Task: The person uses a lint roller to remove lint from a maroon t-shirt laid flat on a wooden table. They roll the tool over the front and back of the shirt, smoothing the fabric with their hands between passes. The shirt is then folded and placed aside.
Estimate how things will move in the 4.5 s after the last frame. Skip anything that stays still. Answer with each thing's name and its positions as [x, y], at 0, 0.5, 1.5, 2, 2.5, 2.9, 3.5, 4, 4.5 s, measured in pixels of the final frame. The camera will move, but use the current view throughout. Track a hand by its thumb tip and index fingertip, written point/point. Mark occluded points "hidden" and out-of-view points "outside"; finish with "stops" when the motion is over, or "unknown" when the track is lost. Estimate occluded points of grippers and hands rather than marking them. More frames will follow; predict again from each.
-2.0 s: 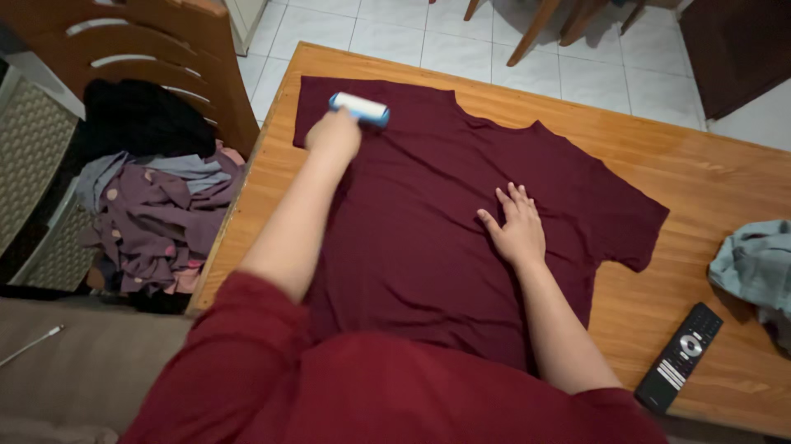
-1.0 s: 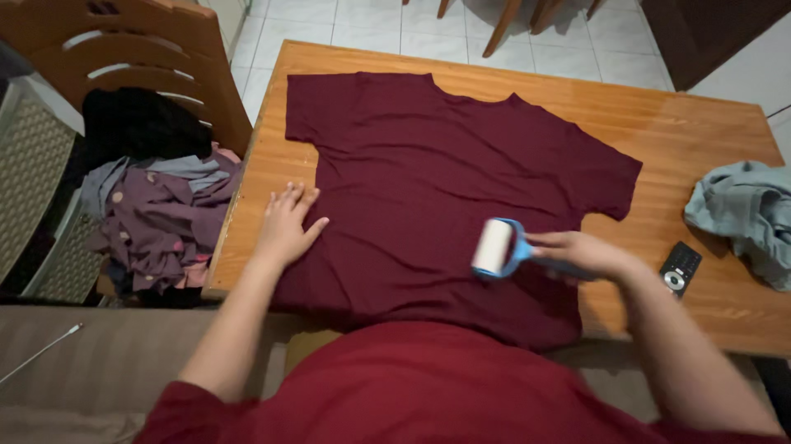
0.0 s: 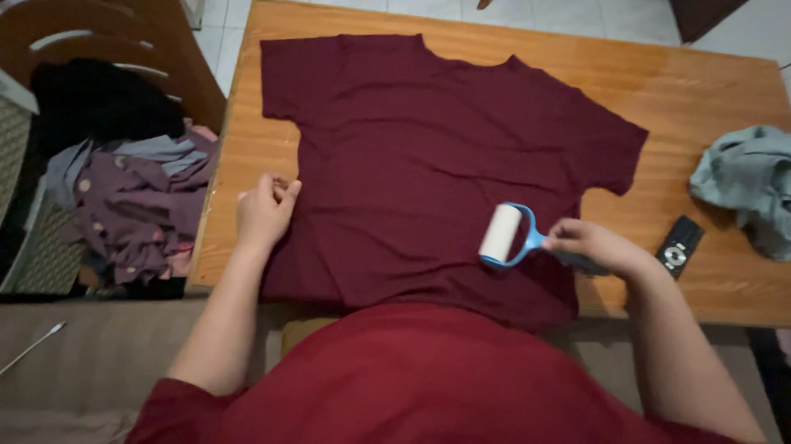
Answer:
blue and white lint roller: [519, 238] [559, 158] [439, 112] [552, 144] [534, 155] [644, 192] [572, 116] [585, 151] [662, 146]
left hand: [298, 184]/[282, 183] [305, 201]/[296, 168] [384, 183]/[343, 120] [383, 177]/[345, 117] [359, 188]/[316, 128] [440, 154]/[416, 113] [498, 194]/[472, 128] [498, 195]/[471, 131] [292, 132]/[283, 94]
right hand: [540, 242]/[548, 241] [557, 194]/[552, 180] [456, 140]/[452, 121] [554, 175]/[544, 155] [520, 177]/[513, 156] [628, 228]/[633, 204] [545, 152]/[551, 131] [558, 192]/[564, 165] [633, 169]/[649, 147]

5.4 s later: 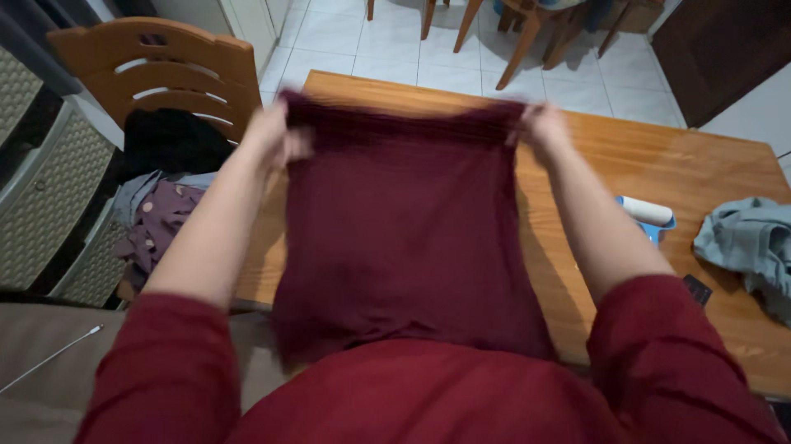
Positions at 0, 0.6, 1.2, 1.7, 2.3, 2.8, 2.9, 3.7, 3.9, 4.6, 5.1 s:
blue and white lint roller: [646, 220] [646, 220] [646, 220] [634, 202] [360, 199] [477, 212] [485, 208] [448, 174] [455, 178] [404, 163] [410, 167]
maroon t-shirt: [405, 222] [432, 127] [439, 186] stops
left hand: [278, 92]/[292, 92] [310, 176]/[318, 162] [298, 264]/[305, 261] [393, 259]/[387, 223] [327, 228]/[320, 201] [336, 231]/[324, 222] [346, 219]/[334, 205] [377, 218]/[328, 176] [376, 219]/[327, 174] [367, 212]/[327, 178] [369, 222]/[322, 176]
right hand: [526, 114]/[529, 111] [609, 194]/[613, 183] [595, 287]/[601, 282] [628, 229]/[651, 207] [372, 212]/[371, 204] [515, 234]/[516, 224] [527, 240]/[525, 217] [497, 216]/[487, 205] [502, 220]/[496, 210] [441, 192]/[433, 179] [435, 195]/[426, 182]

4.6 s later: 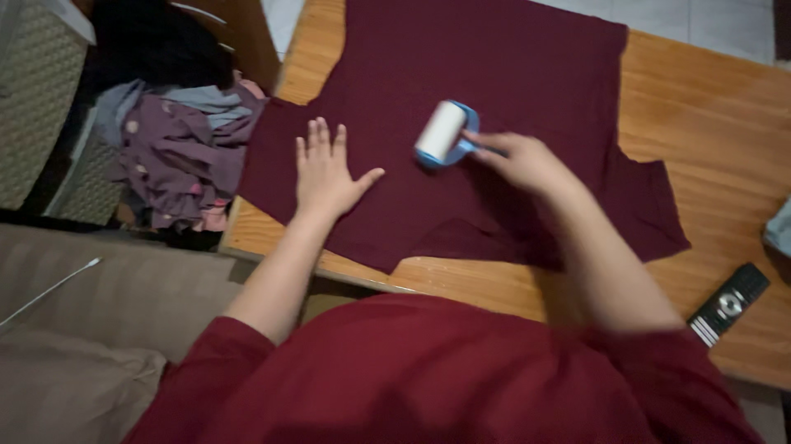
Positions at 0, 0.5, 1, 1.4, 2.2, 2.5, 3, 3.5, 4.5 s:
blue and white lint roller: [450, 136] [451, 139] [474, 160] [624, 213] [606, 237] [594, 242] [644, 266] [582, 258] [626, 223]
left hand: [384, 172]/[337, 125] [386, 185]/[331, 124] [386, 184]/[333, 124] [435, 173]/[391, 122] [564, 267]/[549, 250] [538, 262]/[531, 250] [595, 259]/[574, 245] [529, 259]/[507, 246] [572, 225]/[553, 215]
right hand: [477, 156]/[468, 137] [468, 158]/[459, 138] [496, 184]/[488, 163] [629, 243]/[641, 210] [552, 266]/[565, 245] [649, 275]/[627, 241] [734, 288]/[716, 251] [722, 272]/[708, 244] [703, 261]/[698, 241]

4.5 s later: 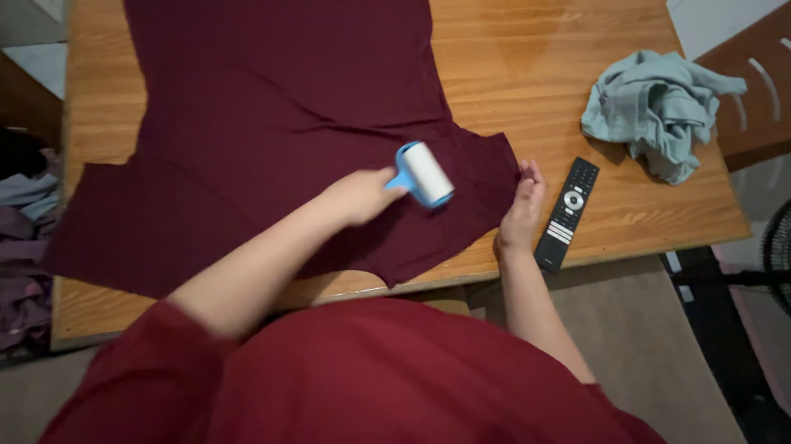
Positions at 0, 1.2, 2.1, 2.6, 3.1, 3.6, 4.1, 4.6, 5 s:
blue and white lint roller: [418, 176] [453, 217] [385, 179] [319, 106] [456, 146] [434, 128] [422, 204] [159, 164] [402, 215]
maroon t-shirt: [290, 142] [290, 142] [290, 142] [290, 142] [290, 142] [303, 173] [305, 196] stops
left hand: [403, 190]/[391, 184] [292, 267]/[274, 211] [310, 221]/[256, 152] [311, 224]/[256, 154] [308, 222]/[256, 157] [195, 196]/[163, 156] [174, 234]/[129, 214] [157, 206]/[136, 206] [163, 220]/[134, 205]
right hand: [530, 183]/[529, 164] [459, 251]/[477, 218] [404, 198]/[407, 174] [336, 123]/[339, 102] [474, 161]/[474, 135] [444, 161]/[440, 152] [445, 227]/[445, 193] [193, 170]/[191, 155] [425, 222]/[420, 208]

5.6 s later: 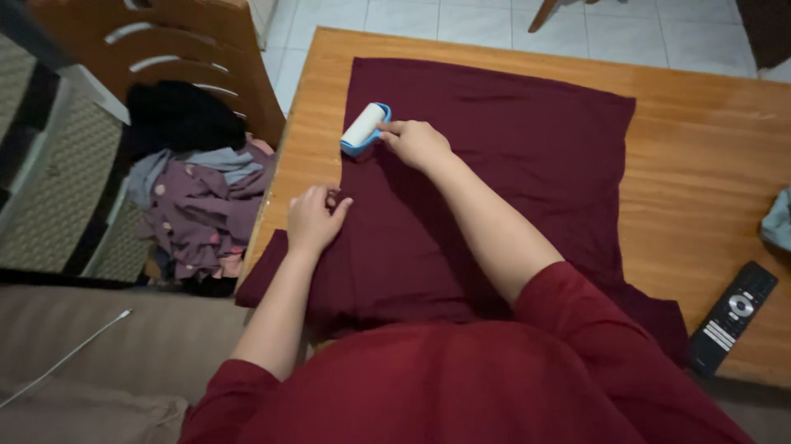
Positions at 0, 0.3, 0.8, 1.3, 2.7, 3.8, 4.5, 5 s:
blue and white lint roller: [368, 130] [461, 174] [551, 257] [401, 149] [581, 204] [565, 177] [410, 112] [558, 175]
left hand: [347, 200]/[335, 194] [343, 198]/[343, 192] [357, 259]/[344, 207] [371, 195]/[366, 163] [368, 172]/[358, 156] [372, 140]/[357, 115] [365, 147]/[353, 128] [359, 136]/[356, 124]
right hand: [386, 138]/[384, 129] [484, 190]/[479, 173] [578, 283]/[578, 245] [423, 166]/[415, 151] [607, 219]/[598, 202] [589, 196]/[579, 178] [438, 126]/[430, 113] [587, 190]/[577, 176]

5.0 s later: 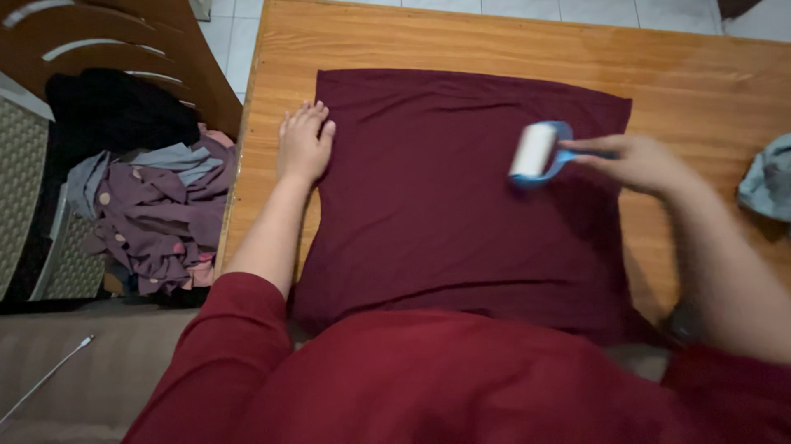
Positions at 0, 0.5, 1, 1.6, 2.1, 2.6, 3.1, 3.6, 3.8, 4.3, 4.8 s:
blue and white lint roller: [544, 153] [343, 124] [622, 230] [566, 79] [625, 224] [462, 79] [582, 191] [368, 90] [452, 125] [462, 121] [502, 146]
left hand: [330, 123]/[325, 109] [315, 115]/[315, 103] [360, 113]/[345, 100] [484, 192]/[462, 137] [383, 139]/[380, 113] [363, 150]/[346, 110] [358, 131]/[344, 103] [343, 123]/[331, 100] [349, 124]/[333, 98] [340, 132]/[336, 118] [328, 136]/[325, 131]
right hand: [575, 168]/[564, 153] [369, 136]/[362, 117] [648, 258]/[648, 230] [573, 99]/[576, 84] [638, 249]/[640, 228] [475, 96]/[476, 80] [602, 209]/[597, 190] [391, 106]/[387, 90] [478, 141]/[478, 126] [484, 135]/[479, 118] [525, 171]/[522, 150]

